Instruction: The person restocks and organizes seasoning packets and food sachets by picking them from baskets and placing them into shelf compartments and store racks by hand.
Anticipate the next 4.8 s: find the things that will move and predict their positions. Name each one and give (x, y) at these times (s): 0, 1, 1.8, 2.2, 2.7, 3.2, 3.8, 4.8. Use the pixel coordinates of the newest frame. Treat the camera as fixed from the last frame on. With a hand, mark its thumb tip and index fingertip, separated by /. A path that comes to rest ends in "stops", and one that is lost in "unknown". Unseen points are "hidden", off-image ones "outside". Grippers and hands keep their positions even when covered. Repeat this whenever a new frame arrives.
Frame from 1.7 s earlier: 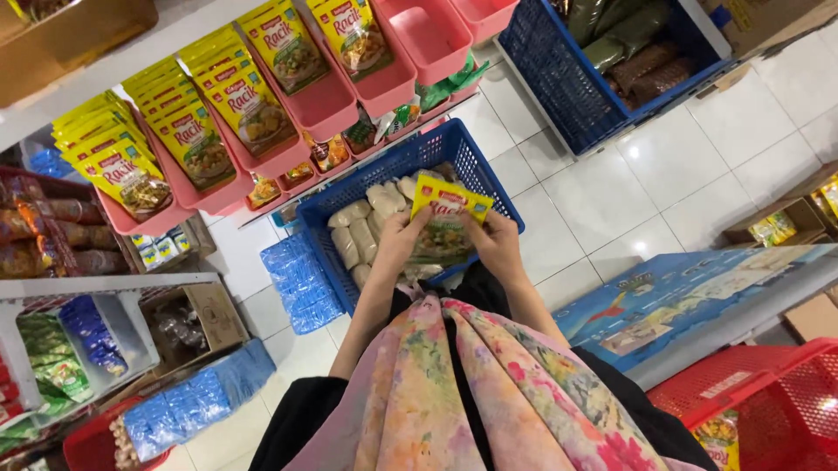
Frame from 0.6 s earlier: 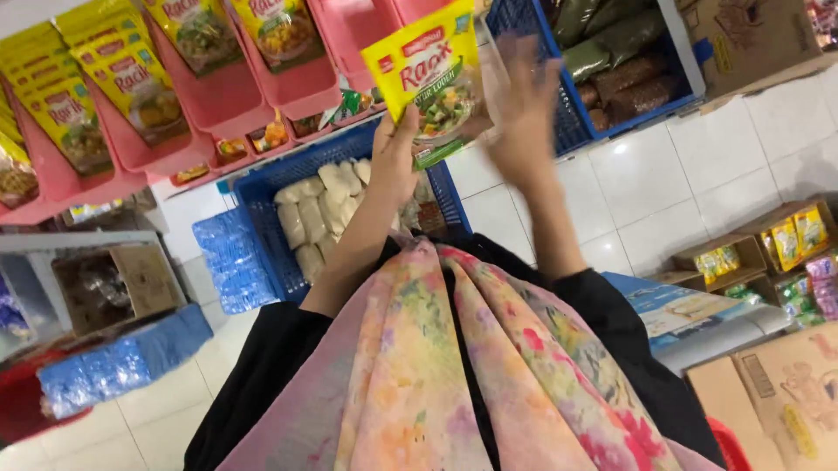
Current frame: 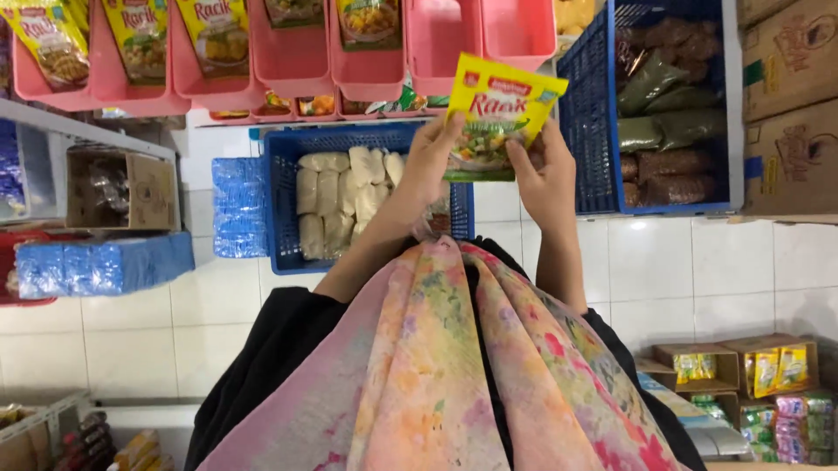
yellow Racik sayur lodeh packet: (498, 120) (300, 7) outside stops
left hand: (458, 119)/(476, 117) (307, 115)/(291, 85) (322, 118)/(302, 85) (386, 177)/(385, 143) (485, 280)/(509, 266) (419, 376)/(436, 371) outside outside
right hand: (511, 140)/(531, 104) (332, 50)/(317, 16) (321, 66)/(311, 19) (451, 190)/(467, 168) (523, 299)/(539, 288) (444, 431)/(454, 426) outside outside

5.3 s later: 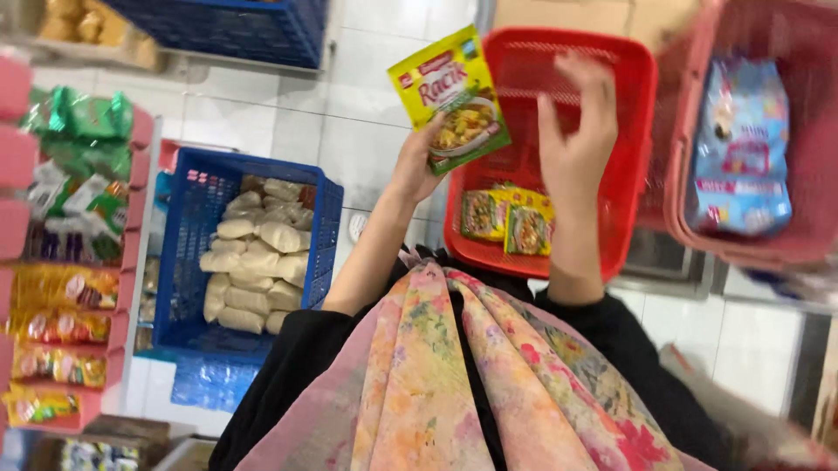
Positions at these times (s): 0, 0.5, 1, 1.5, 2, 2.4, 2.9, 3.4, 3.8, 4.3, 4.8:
yellow Racik sayur asem packet: (449, 101) (158, 143) (45, 214) outside outside outside outside outside outside outside outside
left hand: (437, 115)/(460, 106) (138, 168)/(164, 134) (84, 254)/(92, 236) outside/(4, 275) outside outside outside outside outside (31, 231)/outside (20, 235)/outside
right hand: (544, 96)/(558, 62) (246, 168)/(250, 106) (102, 215)/(97, 197) (5, 220)/outside outside outside outside outside outside outside outside

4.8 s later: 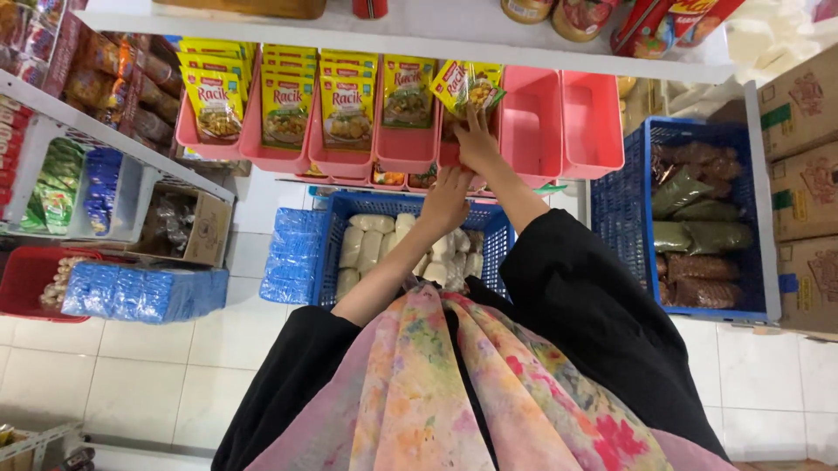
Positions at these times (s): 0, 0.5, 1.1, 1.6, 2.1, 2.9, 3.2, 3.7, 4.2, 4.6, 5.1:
yellow Racik sayur asem packet: (467, 89) (465, 103) (473, 102) (480, 105) stops
left hand: (462, 201)/(470, 171) (458, 205)/(469, 168) (457, 205)/(469, 170) (459, 231)/(469, 200) (470, 334)/(485, 322) outside outside outside outside outside outside
right hand: (465, 146)/(452, 124) (451, 148)/(444, 131) (457, 144)/(456, 134) (475, 180)/(477, 159) (524, 392)/(530, 381) outside outside outside outside outside outside

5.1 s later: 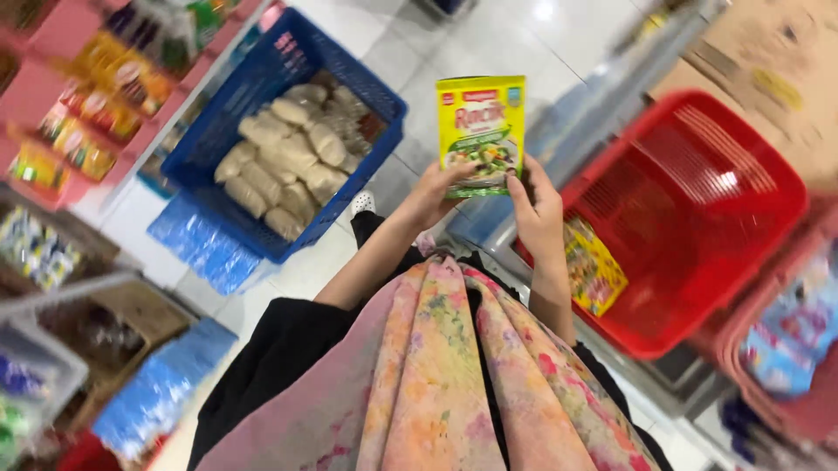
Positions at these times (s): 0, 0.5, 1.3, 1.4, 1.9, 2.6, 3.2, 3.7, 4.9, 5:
yellow Racik sayur lodeh packet: (481, 136) (220, 37) outside outside outside outside stops
yellow Racik sayur sop packet: (592, 272) (592, 272) (592, 272) (592, 272) (592, 272) (592, 272) (592, 272) (582, 269) (514, 185) (454, 150)
left hand: (468, 162)/(477, 154) (244, 94)/(245, 82) (79, 45)/(7, 14) (75, 32)/outside (97, 50)/(45, 17) (237, 73)/(232, 42) (523, 204)/(546, 199) (583, 278)/(590, 267) (498, 195)/(508, 183) (444, 164)/(464, 152)
right hand: (511, 177)/(516, 150) (295, 79)/(289, 60) outside outside outside (295, 94)/(284, 64) (606, 197)/(612, 183) (599, 267)/(605, 259) (632, 183)/(644, 169) (586, 177)/(590, 162)

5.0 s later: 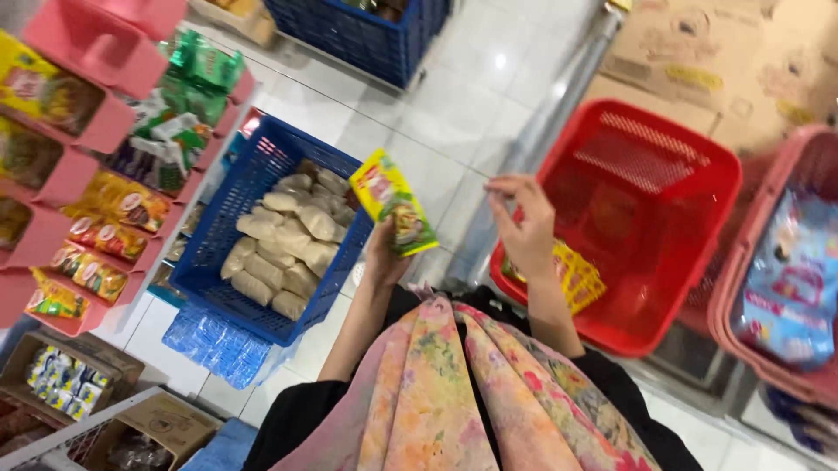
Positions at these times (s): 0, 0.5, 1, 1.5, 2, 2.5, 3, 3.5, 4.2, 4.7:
yellow Racik sayur sop packet: (394, 203) (305, 166) (206, 106) (159, 126) (150, 115) (115, 155) (78, 231) outside outside outside
left hand: (389, 217)/(406, 202) (327, 201)/(327, 183) (203, 163)/(207, 145) (208, 169)/(222, 158) (165, 145)/(167, 130) (162, 192)/(150, 186) (132, 274)/(126, 272) (50, 291)/(10, 294) (67, 277)/(1, 280) (275, 168)/(277, 150)
right hand: (493, 198)/(491, 186) (340, 189)/(346, 176) (259, 122)/(260, 137) (164, 136)/(153, 107) (176, 71)/(178, 69) (165, 141)/(157, 140) (164, 219)/(147, 205) (11, 224)/(22, 225) (73, 243)/(51, 235) (342, 122)/(335, 113)

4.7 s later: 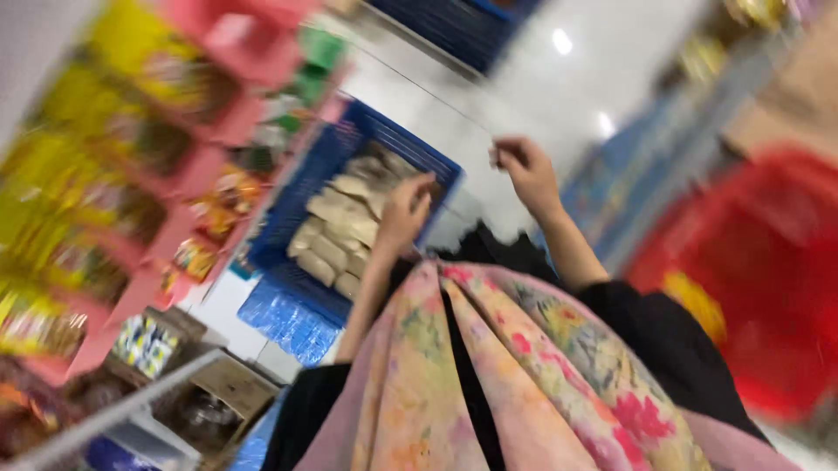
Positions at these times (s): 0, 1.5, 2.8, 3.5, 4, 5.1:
yellow Racik sayur lodeh packet: (694, 304) (662, 308) (599, 240) (348, 245) (264, 205) (113, 130)
left hand: (428, 196)/(432, 176) (697, 283)/(708, 275) (542, 243)/(561, 223) (334, 258)/(346, 232) (257, 226)/(263, 207) (235, 174)/(194, 172)
right hand: (503, 153)/(497, 141) (664, 305)/(666, 279) (546, 288)/(547, 242) (322, 289)/(295, 257) (306, 205)/(296, 196) (180, 161)/(171, 158)

